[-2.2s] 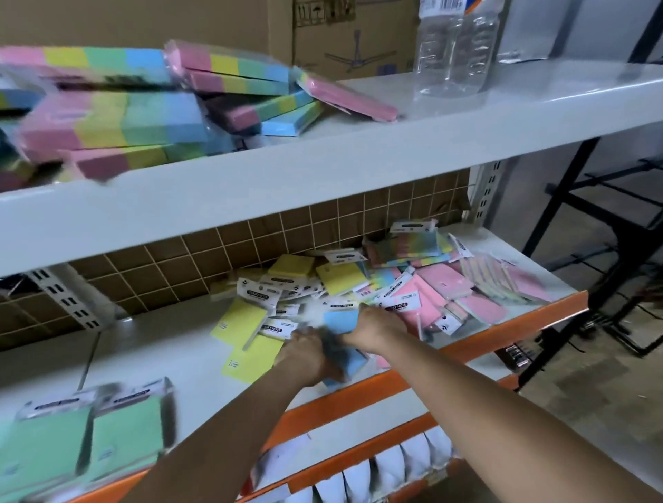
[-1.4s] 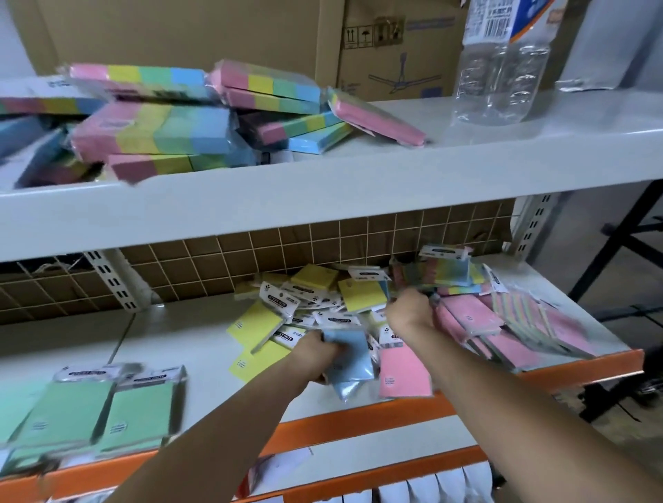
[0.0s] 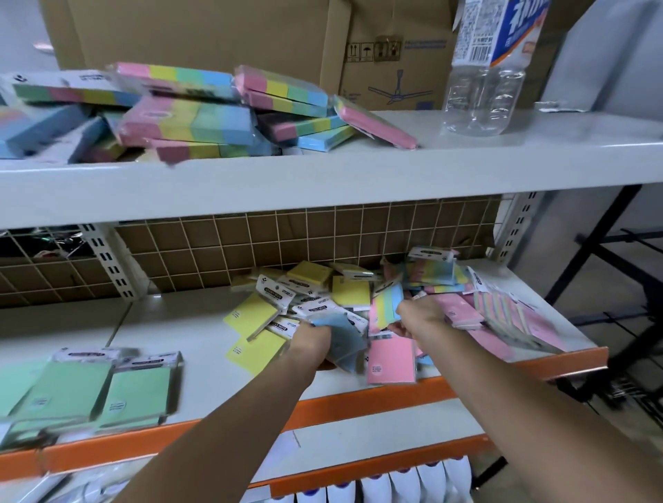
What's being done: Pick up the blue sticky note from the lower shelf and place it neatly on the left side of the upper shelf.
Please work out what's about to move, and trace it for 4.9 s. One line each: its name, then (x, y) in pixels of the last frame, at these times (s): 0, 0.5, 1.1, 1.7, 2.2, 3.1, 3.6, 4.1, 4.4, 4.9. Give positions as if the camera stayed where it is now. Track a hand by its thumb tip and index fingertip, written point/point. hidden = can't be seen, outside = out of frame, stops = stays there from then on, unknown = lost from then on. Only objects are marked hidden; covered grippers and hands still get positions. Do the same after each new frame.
blue sticky note packs: (341, 336) (339, 343) (314, 340) (325, 327) (324, 334) (215, 337) (50, 369) outside outside outside
left hand: (327, 332)/(326, 332) (323, 345)/(319, 342) (300, 337)/(293, 343) (306, 319)/(301, 323) (301, 328)/(297, 331) (137, 365)/(142, 358) outside outside outside outside
right hand: (403, 312)/(403, 312) (387, 317)/(389, 313) (350, 330)/(344, 338) (364, 296)/(363, 273) (366, 313)/(361, 292) (190, 339)/(201, 350) outside/(2, 383) outside outside outside

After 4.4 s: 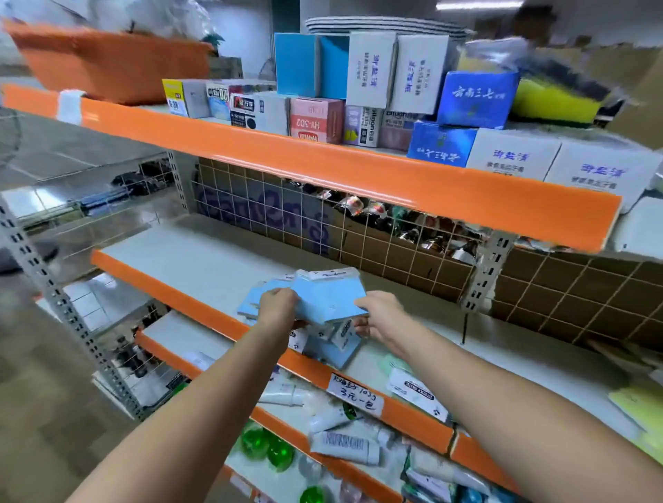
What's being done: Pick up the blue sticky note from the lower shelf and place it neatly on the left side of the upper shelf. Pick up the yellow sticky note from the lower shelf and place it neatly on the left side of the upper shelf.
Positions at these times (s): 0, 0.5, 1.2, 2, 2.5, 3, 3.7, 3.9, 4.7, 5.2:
blue sticky note packs: (327, 297) (306, 290) (314, 302) (301, 292) stops
yellow sticky note packs: (642, 413) (642, 413) (642, 413) (642, 413) (642, 413) (642, 413) (642, 413) outside outside outside
left hand: (294, 304)/(299, 299) (256, 285)/(263, 277) (282, 283)/(266, 286) (360, 298)/(353, 282) (501, 380)/(482, 359) outside/(634, 463) outside/(622, 399) (662, 411)/(614, 389) outside/(628, 403) (637, 428)/(630, 420)
right hand: (355, 304)/(354, 303) (335, 300)/(334, 293) (323, 307)/(330, 317) (406, 342)/(401, 345) (561, 432)/(554, 438) outside outside outside outside outside

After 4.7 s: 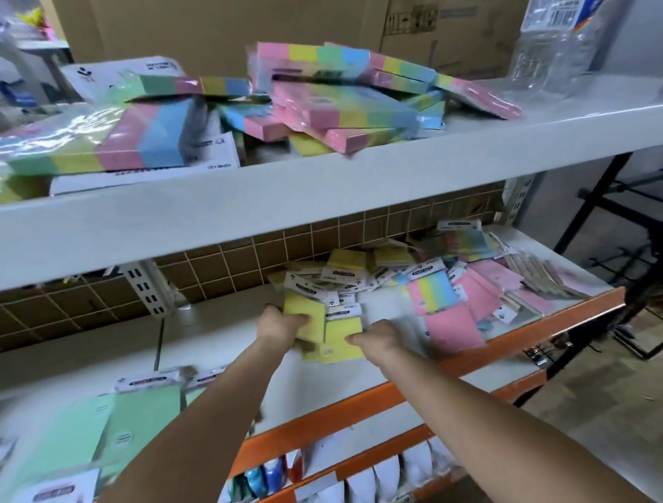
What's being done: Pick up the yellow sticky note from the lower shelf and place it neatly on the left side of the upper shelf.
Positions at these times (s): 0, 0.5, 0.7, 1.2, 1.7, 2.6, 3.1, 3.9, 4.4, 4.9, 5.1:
yellow sticky note packs: (319, 326) (319, 330) (318, 335) (303, 346) (297, 348) (304, 346) (250, 366) outside outside outside outside
left hand: (309, 318)/(287, 317) (285, 341)/(283, 335) (287, 343)/(297, 342) (288, 350)/(283, 345) (288, 352)/(277, 348) (287, 355)/(277, 358) (238, 382)/(232, 380) outside outside outside outside
right hand: (344, 337)/(359, 343) (355, 320)/(355, 318) (335, 332)/(332, 328) (336, 335)/(344, 344) (329, 330)/(351, 325) (339, 322)/(339, 332) (264, 353)/(267, 351) outside outside outside outside

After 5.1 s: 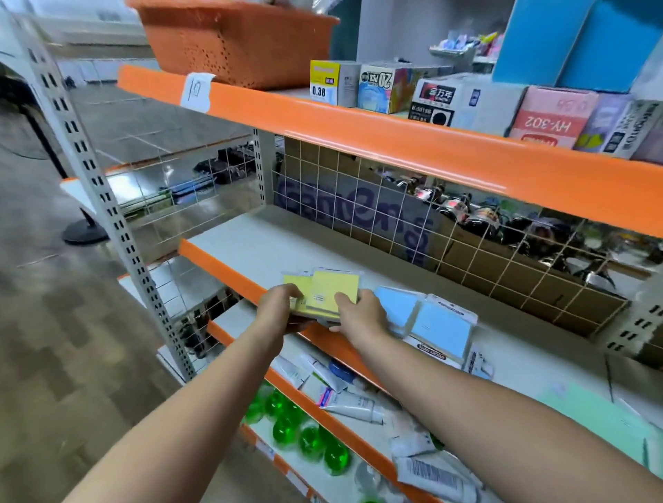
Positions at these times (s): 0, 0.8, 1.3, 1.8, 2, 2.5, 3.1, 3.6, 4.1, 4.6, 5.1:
yellow sticky note packs: (322, 291) (305, 286) (300, 285) (300, 286) (297, 285) (293, 282) (292, 282) (300, 285) (300, 285) (300, 285) hidden
left hand: (299, 297)/(301, 299) (281, 277)/(281, 268) (278, 275)/(269, 269) (269, 273)/(275, 260) (269, 276)/(279, 263) (267, 278)/(270, 272) (265, 276)/(268, 272) (298, 252)/(303, 246) (446, 299)/(445, 301) outside outside
right hand: (342, 293)/(346, 297) (310, 295)/(315, 295) (310, 299)/(339, 289) (305, 302)/(325, 291) (300, 299)/(315, 282) (291, 301)/(303, 283) (290, 300)/(301, 290) (328, 283)/(324, 273) (469, 336)/(454, 321) outside outside

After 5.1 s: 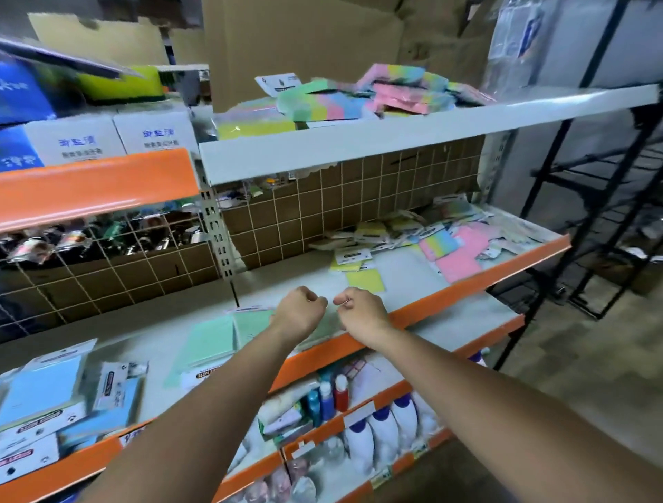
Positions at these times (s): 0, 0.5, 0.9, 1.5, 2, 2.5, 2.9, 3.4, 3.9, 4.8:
yellow sticky note packs: (364, 279) (364, 279) (364, 279) (360, 282) (364, 277) (363, 272) (350, 277) (352, 267) (354, 263) (334, 267)
left hand: (323, 296)/(320, 303) (345, 275)/(342, 281) (345, 267)/(335, 274) (361, 261)/(327, 263) (345, 273)/(334, 276) (336, 277)/(335, 282) (348, 273)/(341, 274) (345, 263)/(340, 261) (348, 261)/(340, 261) (323, 279)/(318, 274)
right hand: (345, 308)/(333, 302) (372, 282)/(366, 279) (376, 281)/(396, 284) (367, 283)/(387, 268) (381, 287)/(387, 285) (383, 264)/(379, 266) (361, 266)/(362, 269) (371, 228)/(391, 221) (380, 237)/(384, 240) (339, 259)/(344, 264)

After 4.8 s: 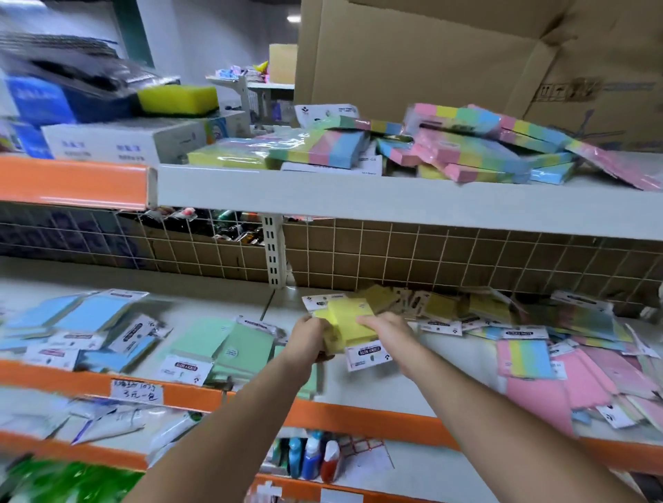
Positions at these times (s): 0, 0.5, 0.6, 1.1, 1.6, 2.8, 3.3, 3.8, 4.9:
yellow sticky note packs: (347, 324) (253, 311) (223, 308) (76, 316) outside outside outside outside outside
left hand: (327, 331)/(327, 323) (238, 325)/(241, 319) (206, 319)/(209, 316) (51, 327)/(55, 326) outside outside outside outside outside
right hand: (356, 318)/(364, 326) (252, 306)/(276, 306) (220, 304)/(246, 303) (77, 315)/(118, 310) outside/(30, 307) outside outside outside outside

